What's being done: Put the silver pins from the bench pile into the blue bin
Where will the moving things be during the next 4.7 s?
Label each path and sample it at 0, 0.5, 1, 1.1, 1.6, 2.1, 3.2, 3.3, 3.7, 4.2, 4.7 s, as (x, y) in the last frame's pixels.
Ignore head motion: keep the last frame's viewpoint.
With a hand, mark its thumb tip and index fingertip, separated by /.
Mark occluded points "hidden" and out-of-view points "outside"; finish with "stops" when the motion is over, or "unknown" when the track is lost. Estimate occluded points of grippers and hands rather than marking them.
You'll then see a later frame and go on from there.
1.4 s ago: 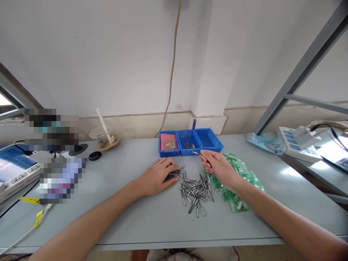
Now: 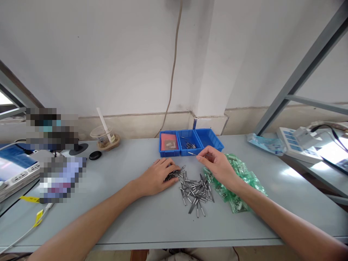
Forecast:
right hand: (197, 155)/(202, 160) (197, 156)/(201, 160) (197, 154)/(202, 162) (198, 154)/(202, 163) (200, 151)/(206, 165) (202, 150)/(209, 163) (199, 154)/(201, 157) (199, 154)/(200, 157) (200, 154)/(203, 159) (201, 151)/(205, 158) (202, 149)/(206, 160)

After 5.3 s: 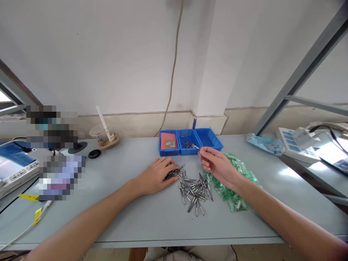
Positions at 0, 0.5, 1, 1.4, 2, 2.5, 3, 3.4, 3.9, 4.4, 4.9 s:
silver pin: (196, 147) (197, 147) (199, 146) (199, 146) (205, 145) (210, 142) (199, 146) (197, 147) (198, 146) stops
right hand: (201, 150)/(201, 156) (202, 149)/(201, 157) (201, 151)/(201, 155) (201, 150)/(200, 155) (206, 146)/(209, 155) (214, 141)/(218, 153) (203, 149)/(205, 152) (202, 148)/(204, 157) (202, 148)/(202, 154) (202, 148)/(202, 153) (202, 148)/(201, 152)

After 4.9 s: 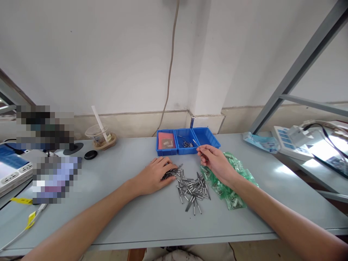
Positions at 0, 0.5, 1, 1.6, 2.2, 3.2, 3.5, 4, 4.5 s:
silver pin: hidden hidden (183, 170) (187, 163) (192, 151) stops
left hand: (175, 178)/(179, 170) (175, 178)/(179, 169) (175, 178)/(178, 170) (175, 178)/(179, 170) (175, 178)/(179, 170) (175, 177)/(178, 170) (175, 178)/(178, 170) (174, 175)/(177, 171) (174, 175)/(172, 175)
right hand: (199, 147)/(198, 151) (199, 147)/(197, 150) (187, 173)/(184, 174) (191, 161)/(189, 164) (195, 153)/(194, 155) stops

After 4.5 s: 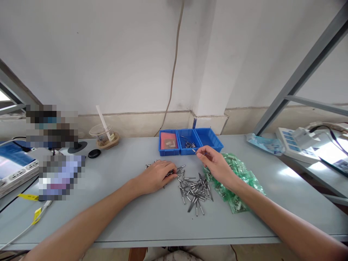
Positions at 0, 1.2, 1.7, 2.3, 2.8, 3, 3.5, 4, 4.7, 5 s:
left hand: (176, 175)/(175, 175) (177, 176)/(170, 177) (177, 176)/(170, 177) (177, 174)/(170, 175) (176, 172)/(173, 172) (175, 169)/(173, 171) (173, 165)/(175, 165) (173, 165)/(176, 166) (174, 168)/(178, 168) (175, 170)/(176, 171)

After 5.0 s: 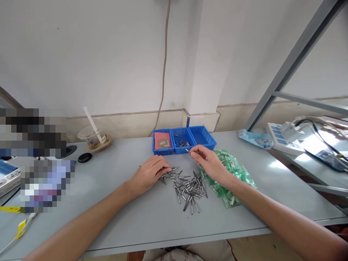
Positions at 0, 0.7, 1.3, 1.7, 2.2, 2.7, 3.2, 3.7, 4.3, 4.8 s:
silver pin: (188, 151) (188, 150) (187, 150) (187, 150) (188, 150) (191, 149) (193, 148) (187, 157) (190, 146) (193, 144)
left hand: (169, 169)/(170, 170) (169, 167)/(161, 173) stops
right hand: (191, 152)/(191, 156) (191, 152)/(190, 155) (191, 152)/(190, 155) (191, 152)/(190, 155) (191, 152)/(190, 155) (194, 147)/(195, 158) (195, 146)/(198, 157) (190, 156)/(192, 160) (193, 148)/(194, 157) (196, 143)/(195, 151)

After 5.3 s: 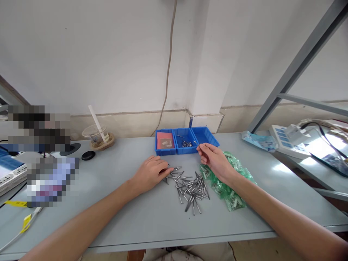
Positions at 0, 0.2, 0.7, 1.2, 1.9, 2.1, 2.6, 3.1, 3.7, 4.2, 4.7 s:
silver pin: hidden hidden hidden hidden hidden hidden hidden (185, 173) (185, 164) (185, 161) (186, 159)
right hand: (200, 144)/(199, 151) (199, 144)/(198, 151) (201, 143)/(198, 149) (200, 144)/(197, 148) (190, 157)/(189, 156) (187, 169)/(183, 165) (186, 173)/(181, 173) (186, 173)/(187, 177) (190, 162)/(187, 162) (191, 160)/(187, 163) (191, 157)/(192, 160)

